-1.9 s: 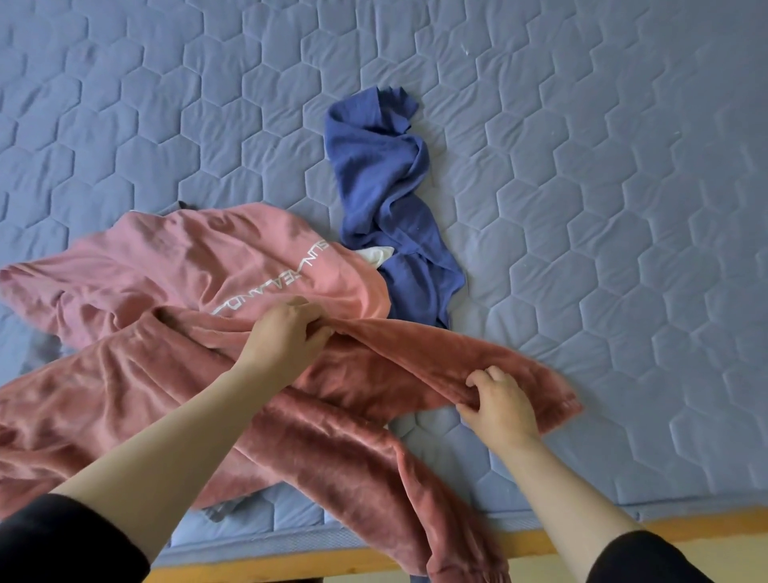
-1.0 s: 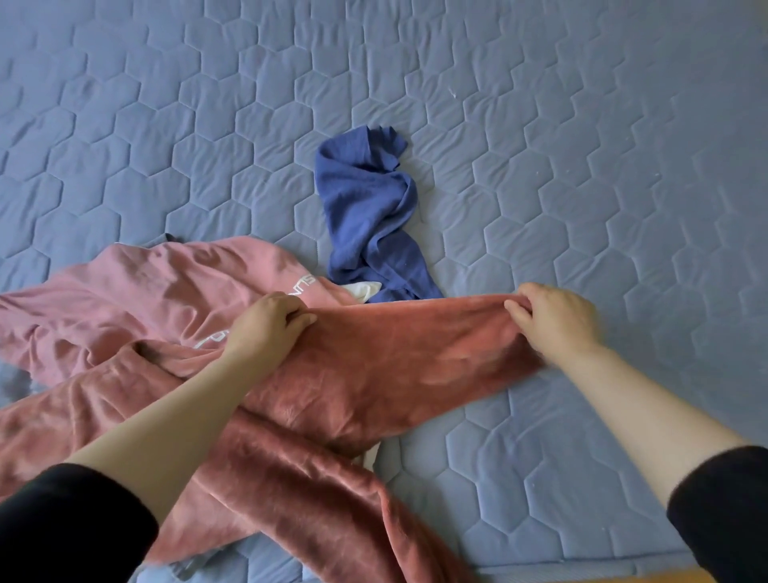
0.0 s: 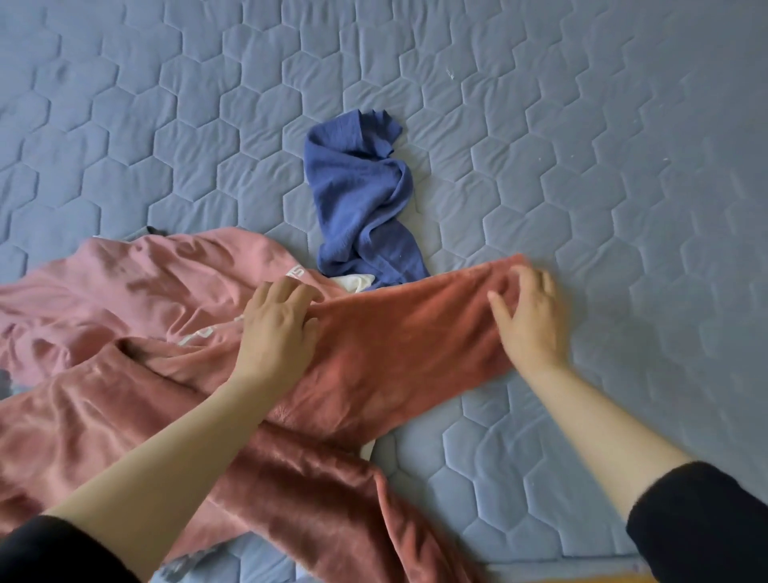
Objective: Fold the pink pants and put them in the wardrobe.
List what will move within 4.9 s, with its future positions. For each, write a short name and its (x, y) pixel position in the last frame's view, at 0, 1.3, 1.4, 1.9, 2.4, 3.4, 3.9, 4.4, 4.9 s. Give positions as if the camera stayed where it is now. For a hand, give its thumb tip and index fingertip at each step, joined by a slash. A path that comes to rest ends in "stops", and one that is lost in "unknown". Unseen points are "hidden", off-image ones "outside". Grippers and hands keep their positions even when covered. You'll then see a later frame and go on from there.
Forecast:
pink velvet pants: (282, 427) (193, 419) (196, 413) (183, 409) (274, 430) (324, 401) (330, 396) (256, 374) (244, 421)
left hand: (306, 323)/(313, 304) (298, 439)/(284, 440) (291, 466)/(286, 453) (294, 412)/(287, 413) (300, 325)/(287, 331) (364, 292)/(357, 295) (371, 297)/(364, 291) (384, 309)/(385, 296) (168, 476)/(177, 463)
right hand: (494, 295)/(515, 275) (471, 489)/(475, 470) (454, 517)/(458, 499) (545, 469)/(543, 471) (528, 309)/(547, 317) (537, 286)/(557, 302) (517, 282)/(537, 292) (508, 304)/(530, 276) (296, 430)/(291, 409)

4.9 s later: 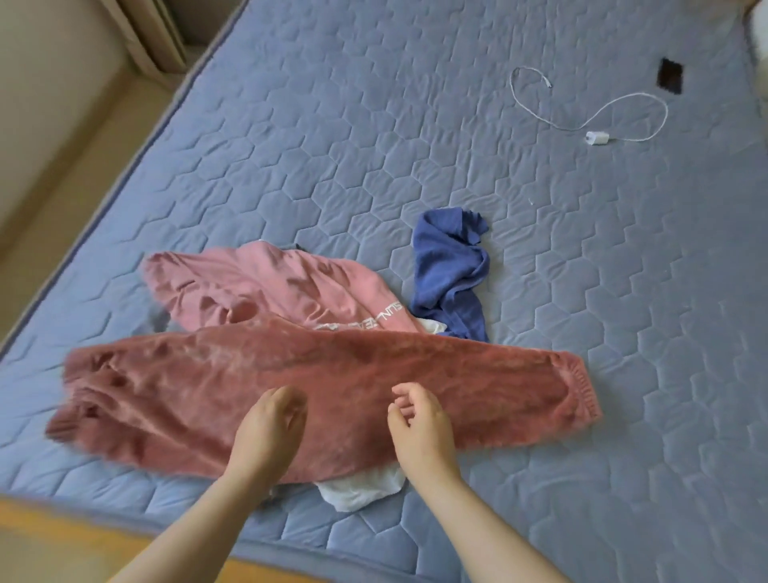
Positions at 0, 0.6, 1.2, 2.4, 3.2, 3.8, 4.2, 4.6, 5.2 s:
pink velvet pants: (330, 397) (330, 397) (295, 403) (337, 401) (360, 393) (414, 399) (471, 408) (495, 408) (501, 411)
left hand: (299, 408)/(305, 402) (108, 460)/(103, 457) (89, 415)/(67, 425) (285, 421)/(267, 406) (314, 399)/(330, 371) (414, 369)/(421, 366) (526, 360)/(517, 354) (565, 362)/(539, 348) (576, 374)/(568, 355)
right hand: (394, 402)/(392, 388) (188, 418)/(198, 397) (177, 423)/(193, 404) (392, 375)/(389, 371) (375, 398)/(384, 414) (493, 419)/(486, 414) (571, 411)/(571, 422) (571, 399)/(577, 408) (583, 410)/(596, 413)

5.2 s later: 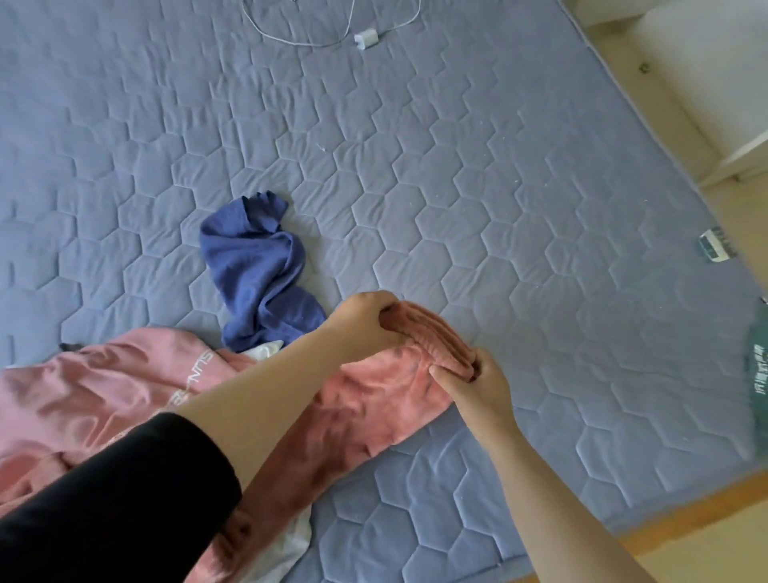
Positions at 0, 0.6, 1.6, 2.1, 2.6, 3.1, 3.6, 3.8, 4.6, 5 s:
pink velvet pants: (324, 445) outside outside outside (77, 574) outside outside hidden hidden hidden
left hand: (408, 338)/(392, 322) (108, 530)/(121, 427) outside outside outside/(27, 574) outside unknown
right hand: (434, 369)/(449, 364) outside/(219, 578) outside outside (170, 523)/(233, 455) (163, 527)/(198, 507) outside unknown

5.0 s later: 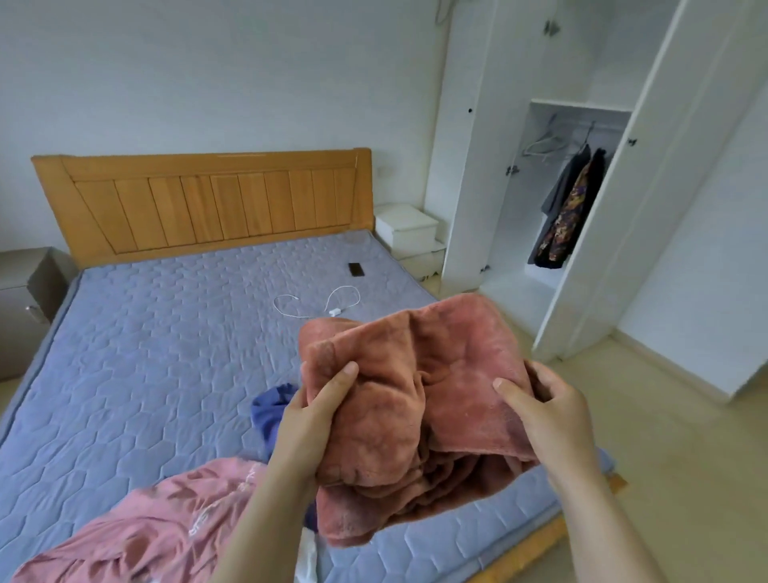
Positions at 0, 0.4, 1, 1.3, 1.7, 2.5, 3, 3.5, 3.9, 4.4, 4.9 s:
pink velvet pants: (414, 415) (607, 415) (689, 347) (761, 346) outside outside (705, 233) (616, 204) (566, 185) (522, 160) (526, 134)
left hand: (356, 368)/(347, 373) (571, 367)/(539, 370) (663, 299)/(636, 310) (745, 296)/(704, 307) outside outside/(751, 240) (700, 211)/(673, 223) (613, 185)/(593, 196) (561, 168)/(547, 176) (518, 144)/(504, 152) (517, 119)/(508, 126)
right hand: (493, 380)/(502, 358) (696, 399)/(703, 375) outside outside outside outside (722, 220)/(717, 211) (628, 192)/(625, 182) (578, 174)/(576, 165) (536, 151)/(535, 142) (547, 123)/(550, 113)

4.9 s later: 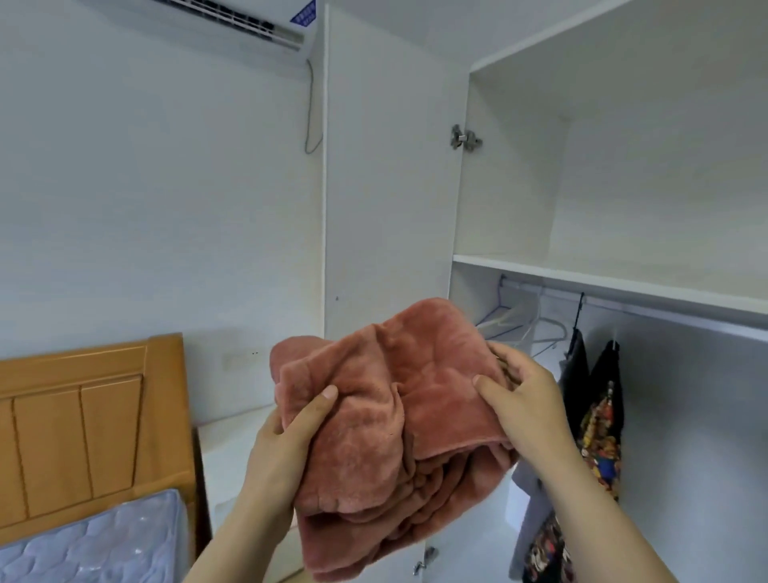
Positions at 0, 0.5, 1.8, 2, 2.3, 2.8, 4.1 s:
pink velvet pants: (394, 433) (464, 304) (511, 249) (504, 245) (503, 245) (501, 241) (555, 241)
left hand: (334, 392)/(328, 396) (431, 267)/(423, 276) (488, 230)/(456, 215) (491, 239)/(499, 227) (473, 290)/(494, 233) (487, 255)/(498, 232) (549, 254)/(548, 229)
right hand: (474, 379)/(478, 340) (522, 268)/(525, 243) (509, 235)/(521, 239) (511, 238)/(521, 241) (513, 245)/(517, 243) (509, 267)/(521, 232) (575, 257)/(566, 241)

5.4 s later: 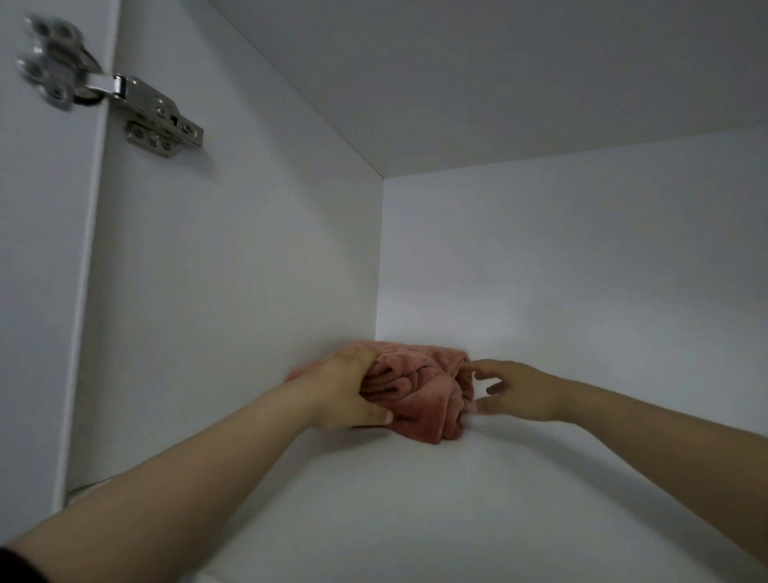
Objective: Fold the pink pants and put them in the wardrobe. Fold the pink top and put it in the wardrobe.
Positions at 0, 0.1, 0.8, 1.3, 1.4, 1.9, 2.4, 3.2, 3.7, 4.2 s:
pink velvet pants: (402, 385) (398, 389) outside hidden hidden hidden hidden hidden hidden hidden

